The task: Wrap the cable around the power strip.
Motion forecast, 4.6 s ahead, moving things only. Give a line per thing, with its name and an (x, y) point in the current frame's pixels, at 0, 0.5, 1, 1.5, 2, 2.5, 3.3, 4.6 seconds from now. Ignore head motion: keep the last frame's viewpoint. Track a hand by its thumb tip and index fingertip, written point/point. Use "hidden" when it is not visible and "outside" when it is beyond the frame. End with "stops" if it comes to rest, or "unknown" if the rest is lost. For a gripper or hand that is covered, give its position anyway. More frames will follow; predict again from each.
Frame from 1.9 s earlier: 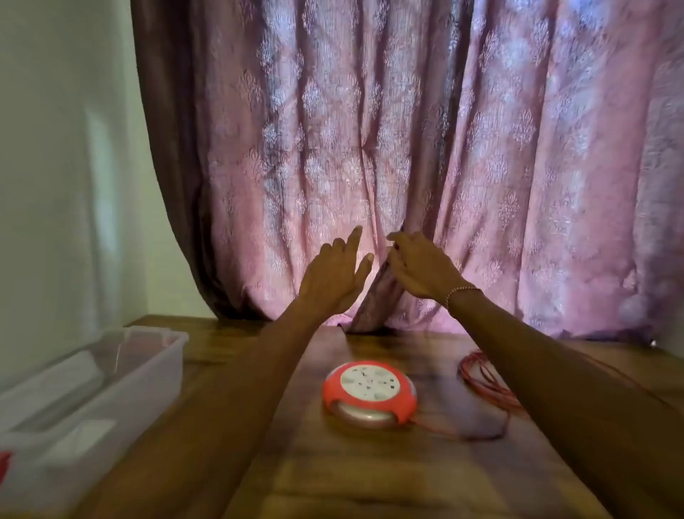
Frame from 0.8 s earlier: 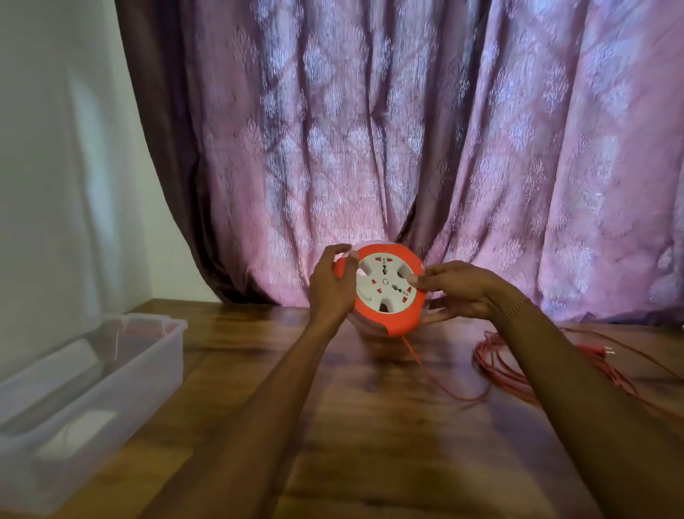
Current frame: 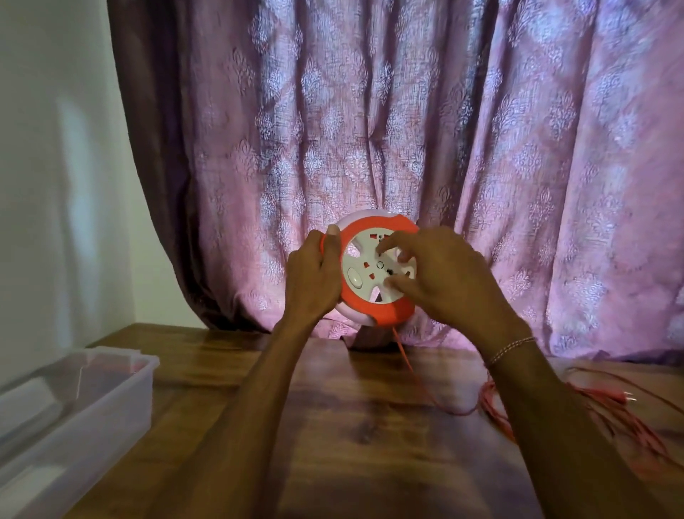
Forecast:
round orange and white power strip reel: (378, 268) (383, 270) (381, 266) (384, 266) (379, 260) (386, 265) (380, 250) (383, 261)
orange cable with plug: (588, 412) (588, 412) (588, 412) (588, 412) (588, 412) (588, 412) (521, 416) (571, 400)
left hand: (332, 225)/(335, 257) (338, 227)/(338, 262) (332, 224)/(336, 258) (335, 224)/(335, 257) (329, 218)/(335, 247) (336, 220)/(338, 250) (328, 218)/(338, 242) (336, 217)/(333, 248)
right hand: (384, 279)/(378, 245) (371, 285)/(368, 240) (389, 271)/(374, 250) (366, 268)/(385, 237) (389, 280)/(356, 255) (376, 253)/(396, 240) (418, 246)/(416, 253) (366, 255)/(389, 227)

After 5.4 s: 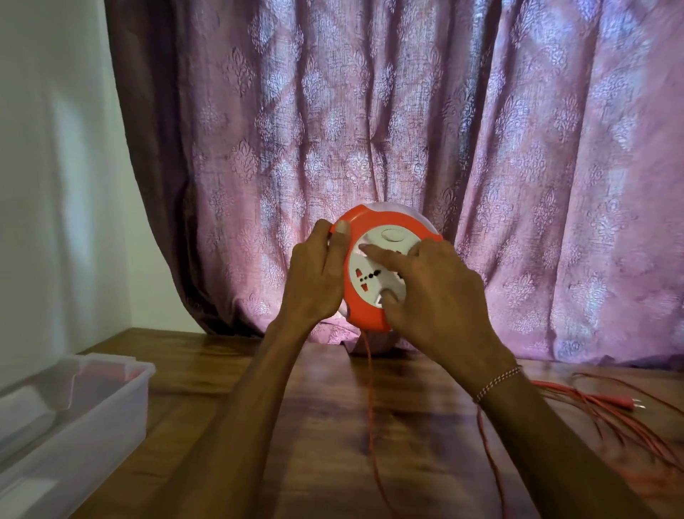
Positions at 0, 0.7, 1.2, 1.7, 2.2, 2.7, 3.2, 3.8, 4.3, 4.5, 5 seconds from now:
right hand: (379, 291)/(368, 243) (389, 302)/(352, 264) (360, 267)/(388, 227) (391, 301)/(355, 267) (367, 258)/(397, 228) (395, 305)/(360, 263) (370, 256)/(399, 228) (390, 328)/(357, 263) (367, 259)/(393, 229) (394, 257)/(391, 241) (381, 288)/(361, 250)

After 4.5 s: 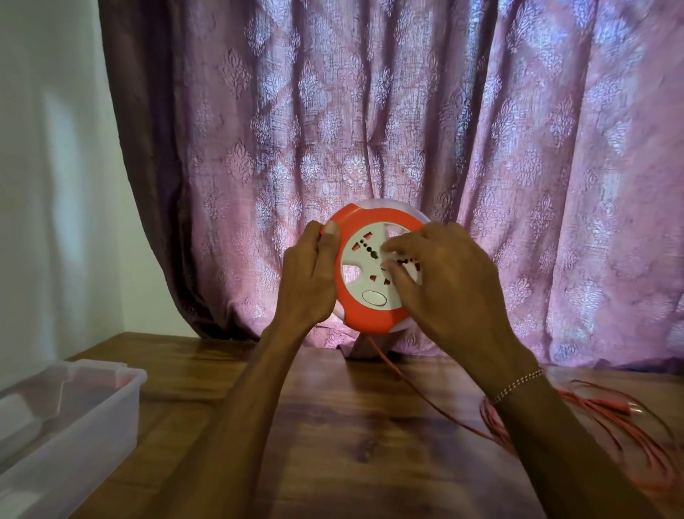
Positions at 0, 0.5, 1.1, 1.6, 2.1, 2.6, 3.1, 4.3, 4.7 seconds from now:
right hand: (391, 262)/(388, 246) (378, 293)/(358, 254) (398, 266)/(386, 254) (389, 304)/(359, 260) (379, 259)/(391, 235) (390, 310)/(360, 264) (375, 260)/(391, 235) (393, 269)/(380, 247) (389, 304)/(359, 263)

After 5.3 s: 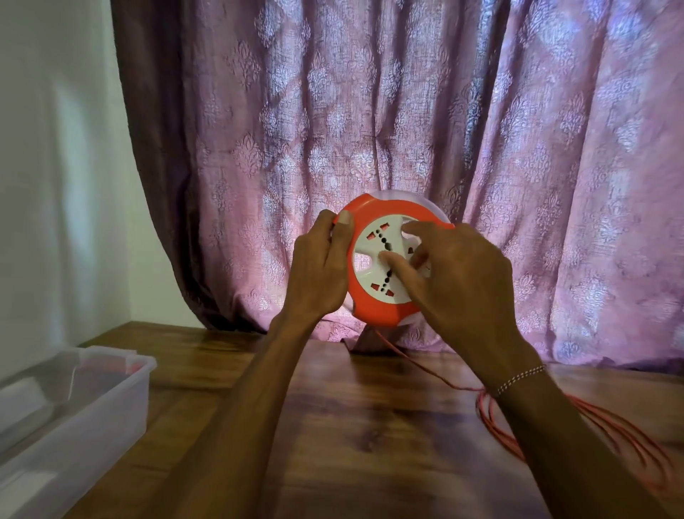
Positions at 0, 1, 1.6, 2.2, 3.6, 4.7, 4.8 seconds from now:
orange cable with plug: (586, 423) (576, 420) (585, 427) (573, 432) (505, 446) (466, 449) (467, 449)
right hand: (389, 250)/(406, 230) (373, 257)/(408, 223) (402, 290)/(364, 253) (372, 261)/(402, 219) (410, 301)/(368, 266) (407, 306)/(369, 269) (403, 299)/(370, 266)

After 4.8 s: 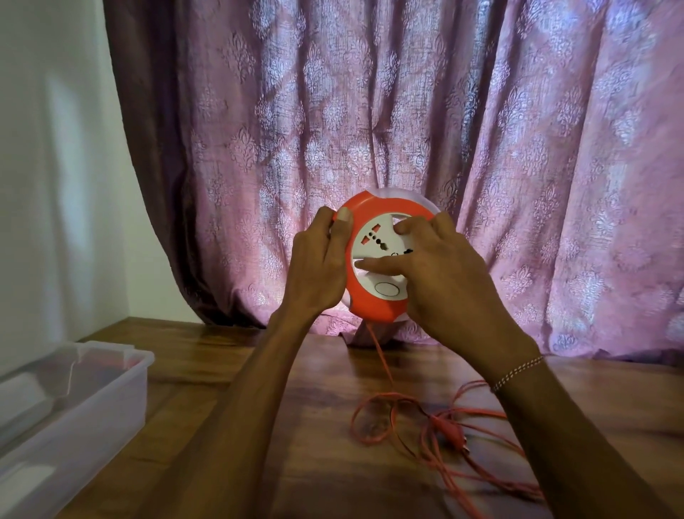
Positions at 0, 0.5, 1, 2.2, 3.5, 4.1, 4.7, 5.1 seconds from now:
round orange and white power strip reel: (392, 255) (397, 255) (394, 254) (395, 257) (390, 247) (385, 240) (390, 251) (394, 251)
orange cable with plug: (462, 439) (440, 433) (440, 434) (446, 434) (442, 442) (413, 442) (428, 438) (419, 443)
left hand: (345, 208)/(341, 238) (347, 207)/(342, 239) (345, 208)/(343, 239) (349, 209)/(344, 241) (335, 202)/(337, 235) (329, 196)/(332, 230) (343, 205)/(340, 236) (341, 204)/(337, 238)
right hand: (399, 292)/(367, 259) (372, 253)/(406, 223) (402, 293)/(368, 258) (394, 292)/(369, 258) (373, 303)/(400, 313) (352, 343)/(366, 363) (399, 294)/(359, 258) (372, 264)/(382, 216)

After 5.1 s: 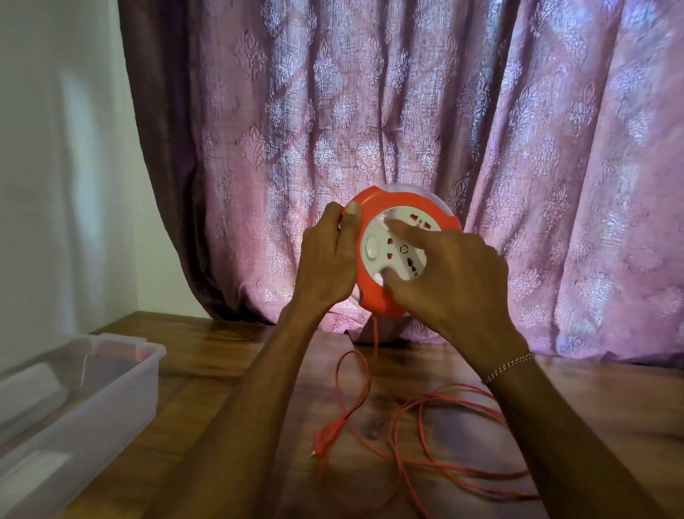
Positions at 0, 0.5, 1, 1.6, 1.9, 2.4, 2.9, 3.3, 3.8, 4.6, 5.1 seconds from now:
round orange and white power strip reel: (404, 249) (393, 244) (405, 247) (397, 246) (397, 245) (403, 247) (401, 247) (406, 249) (392, 241) (378, 228) (387, 224)
orange cable with plug: (427, 439) (435, 437) (432, 439) (439, 440) (437, 437) (455, 436) (455, 433) (457, 427) (463, 427) (467, 431) (468, 432)
left hand: (352, 202)/(347, 236) (344, 198)/(342, 231) (352, 200)/(349, 233) (346, 198)/(346, 229) (347, 198)/(346, 229) (350, 200)/(347, 234) (351, 200)/(349, 231) (353, 200)/(351, 235) (340, 196)/(340, 229) (318, 192)/(328, 223) (323, 188)/(336, 220)
right hand: (382, 262)/(393, 214) (418, 281)/(379, 253) (379, 251)/(405, 208) (420, 276)/(370, 240) (408, 273)/(373, 244) (383, 246)/(407, 215) (409, 284)/(374, 249) (376, 261)/(399, 209) (392, 278)/(396, 274) (395, 328)/(392, 322) (425, 284)/(414, 289)

